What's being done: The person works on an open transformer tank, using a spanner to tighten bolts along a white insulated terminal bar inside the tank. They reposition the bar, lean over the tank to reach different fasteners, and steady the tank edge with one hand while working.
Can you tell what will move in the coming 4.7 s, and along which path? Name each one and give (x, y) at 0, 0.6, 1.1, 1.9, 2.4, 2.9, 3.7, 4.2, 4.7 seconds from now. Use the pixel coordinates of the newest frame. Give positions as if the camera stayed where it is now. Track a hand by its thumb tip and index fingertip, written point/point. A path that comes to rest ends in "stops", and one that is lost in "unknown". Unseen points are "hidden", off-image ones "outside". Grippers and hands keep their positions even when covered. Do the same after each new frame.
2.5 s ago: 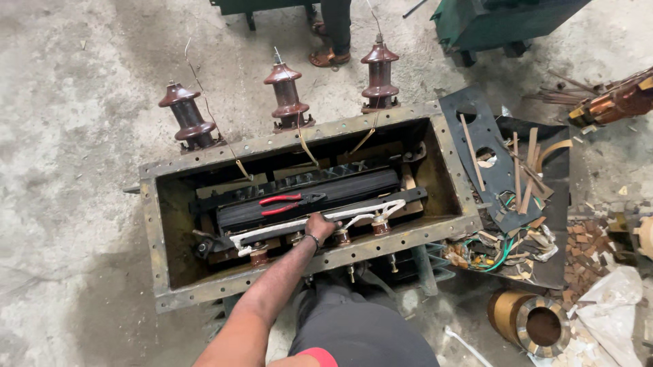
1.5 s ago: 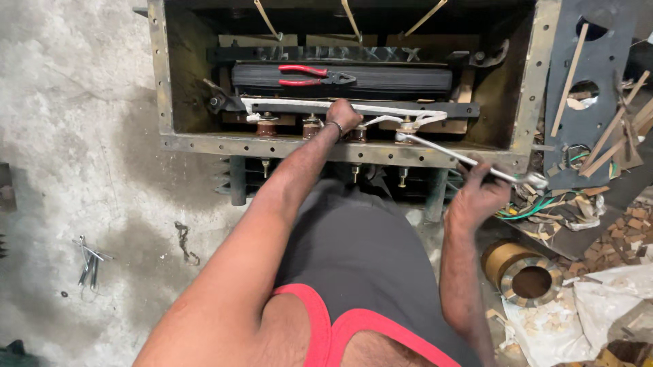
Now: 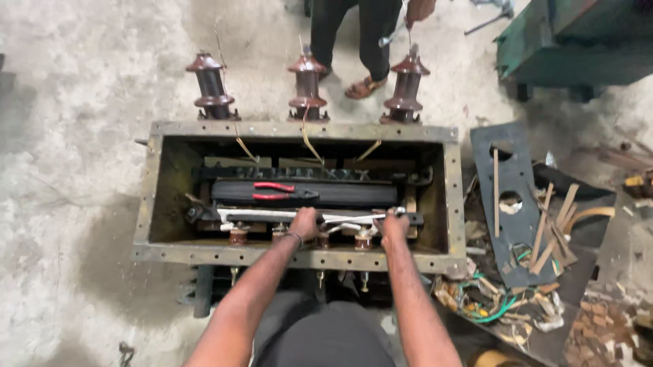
long silver ring spanner: (362, 216) (341, 217) (352, 214) (435, 349) (398, 297) (354, 241) (357, 227) (359, 230) (294, 216)
left hand: (326, 228)/(322, 220) (330, 223)/(330, 216) (320, 210)/(315, 200) (315, 238)/(321, 236) (326, 240)/(326, 227) (326, 234)/(331, 220) (319, 233)/(324, 229) (317, 236)/(323, 231) (323, 230)/(324, 227)
right hand: (391, 201)/(391, 203) (355, 214)/(367, 205) (361, 209)/(367, 215) (468, 335)/(460, 334) (397, 291)/(402, 290) (368, 258)/(370, 246) (376, 224)/(365, 221) (382, 232)/(383, 225) (282, 226)/(284, 220)

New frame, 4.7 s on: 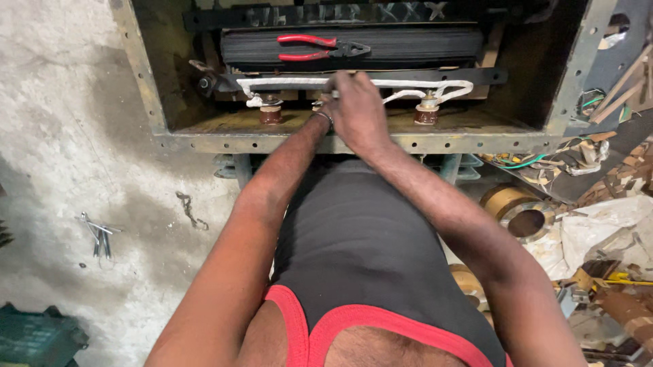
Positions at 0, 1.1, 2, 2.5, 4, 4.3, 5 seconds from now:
long silver ring spanner: (349, 86) (427, 86) (425, 88) (419, 92) (424, 78) (432, 76) (426, 79)
right hand: (334, 100)/(336, 92) (522, 38)/(491, 53) (502, 63)/(486, 71) (460, 75)/(443, 87) (485, 46)/(484, 39) (490, 46)/(487, 45) (525, 50)/(496, 61)

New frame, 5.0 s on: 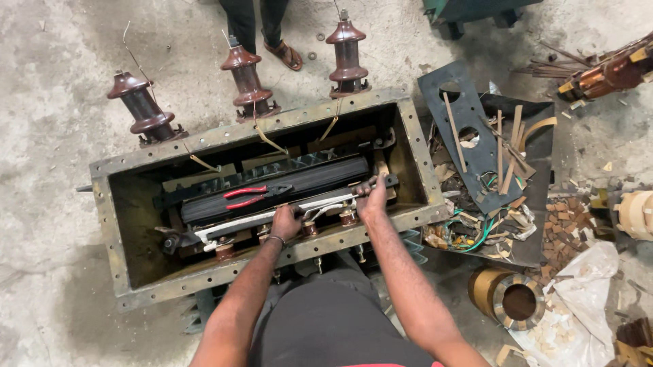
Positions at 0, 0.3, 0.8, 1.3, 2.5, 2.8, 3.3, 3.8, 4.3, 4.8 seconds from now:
right hand: (388, 166)/(373, 177) (379, 167)/(370, 177) (383, 172)/(371, 175) (380, 179)/(371, 182) (383, 157)/(371, 165) (383, 158)/(372, 167) (383, 167)/(373, 169) (381, 166)/(374, 167) (366, 169)/(367, 171) (364, 177)/(361, 179)

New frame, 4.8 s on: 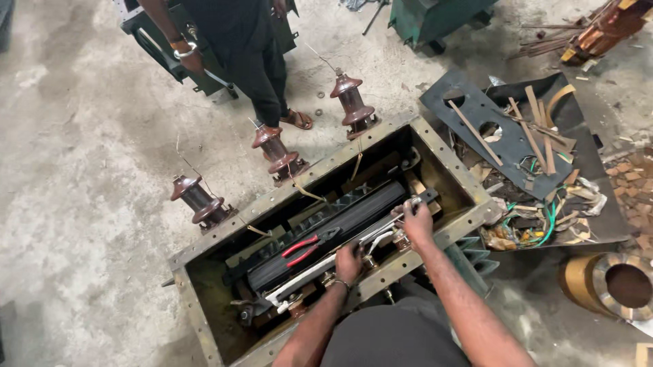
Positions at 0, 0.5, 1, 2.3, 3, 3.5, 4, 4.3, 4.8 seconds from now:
right hand: (405, 200)/(403, 202) (409, 196)/(402, 202) (411, 192)/(404, 197) stops

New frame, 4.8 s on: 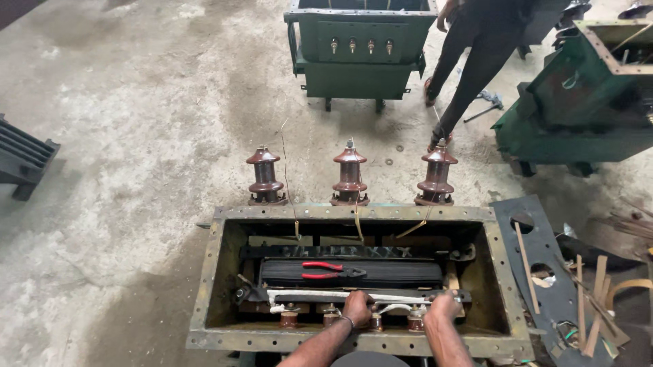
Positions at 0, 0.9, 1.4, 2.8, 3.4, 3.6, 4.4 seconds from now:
long silver ring spanner: (404, 301) (421, 306) (394, 308) (318, 289) (455, 356) (451, 356) (413, 300)
left hand: (377, 305)/(376, 300) (375, 298)/(376, 295) (332, 311)/(328, 309) (337, 311)/(335, 307) (344, 313)/(335, 307) stops
right hand: (455, 283)/(447, 282) (458, 289)/(456, 294) (432, 302)/(429, 305) (314, 289)/(320, 282) (481, 363)/(488, 366) outside (410, 313)/(414, 295)

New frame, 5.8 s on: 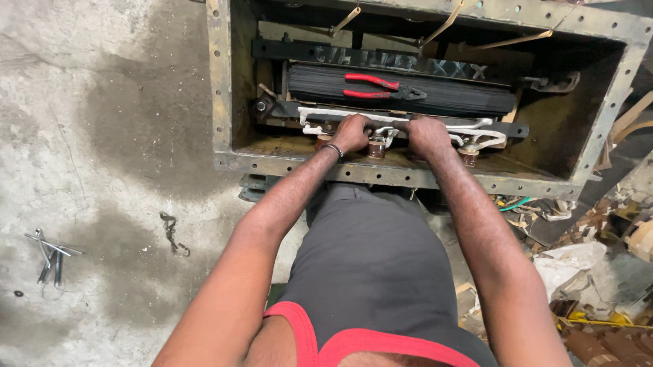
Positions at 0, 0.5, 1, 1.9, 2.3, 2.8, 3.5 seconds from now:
long silver ring spanner: (408, 122) (450, 135) (516, 156) (470, 145) (476, 149) (532, 159) (491, 170)
left hand: (371, 132)/(375, 126) (380, 133)/(370, 130) (383, 133)/(378, 131) (382, 128)/(370, 120) (396, 120)/(375, 117) (390, 120)/(375, 112) (396, 117)/(378, 108)
right hand: (411, 135)/(397, 129) (428, 123)/(427, 120) (544, 156)/(535, 153) (493, 150)/(491, 145) (512, 148)/(504, 142) (531, 147)/(503, 152) (548, 157)/(525, 150)

